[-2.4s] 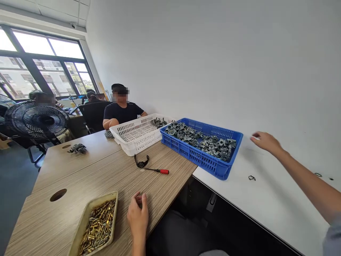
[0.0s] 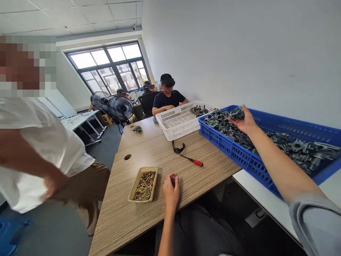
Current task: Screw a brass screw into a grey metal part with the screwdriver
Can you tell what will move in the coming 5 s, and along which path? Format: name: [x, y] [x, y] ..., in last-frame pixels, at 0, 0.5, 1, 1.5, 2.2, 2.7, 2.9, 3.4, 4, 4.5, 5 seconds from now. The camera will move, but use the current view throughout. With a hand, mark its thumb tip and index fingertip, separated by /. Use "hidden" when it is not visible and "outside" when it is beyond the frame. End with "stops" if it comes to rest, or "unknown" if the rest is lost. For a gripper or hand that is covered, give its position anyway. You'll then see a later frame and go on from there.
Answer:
grey metal part: [237, 114] [181, 172] [180, 175] [177, 172] [178, 173] stops
left hand: [176, 177]/[175, 176] [186, 181]/[175, 170] [182, 177]/[175, 168] [175, 174]/[172, 171] [170, 175]/[171, 170] [177, 178]/[175, 172] [178, 179]/[177, 171] [151, 181]/[153, 176] [146, 186]/[150, 186] [146, 184]/[150, 181] [153, 174]/[155, 174]
right hand: [241, 108]/[237, 112] [181, 161]/[176, 166] [179, 165]/[176, 168] [179, 165]/[175, 170] [176, 179]/[178, 166] [183, 179]/[179, 165] [196, 167]/[194, 159] [201, 166]/[200, 162] stops

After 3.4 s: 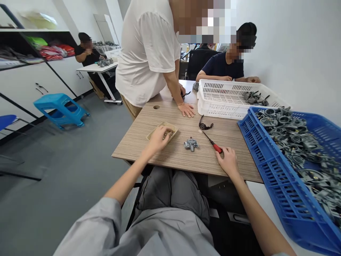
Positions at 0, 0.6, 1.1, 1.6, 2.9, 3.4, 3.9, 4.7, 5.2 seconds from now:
left hand: [168, 135]/[172, 133] [161, 136]/[164, 139] [162, 135]/[166, 135] [171, 131]/[173, 132] [169, 131]/[171, 133] [167, 131]/[169, 134] [169, 132]/[171, 134] [192, 145]/[192, 147] [191, 146]/[192, 148]

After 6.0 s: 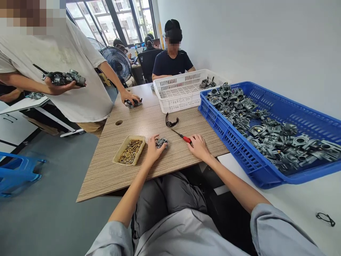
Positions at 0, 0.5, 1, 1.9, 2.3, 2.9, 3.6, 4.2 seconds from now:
red-handled screwdriver: [182, 137] [182, 138] [182, 137] [181, 143] [178, 144] stops
left hand: [165, 143]/[161, 137] [168, 149]/[164, 144] [167, 148]/[162, 143] [164, 149]/[161, 143] [162, 148]/[157, 141] [160, 145]/[155, 141] [162, 147]/[157, 144] [162, 146]/[159, 143]

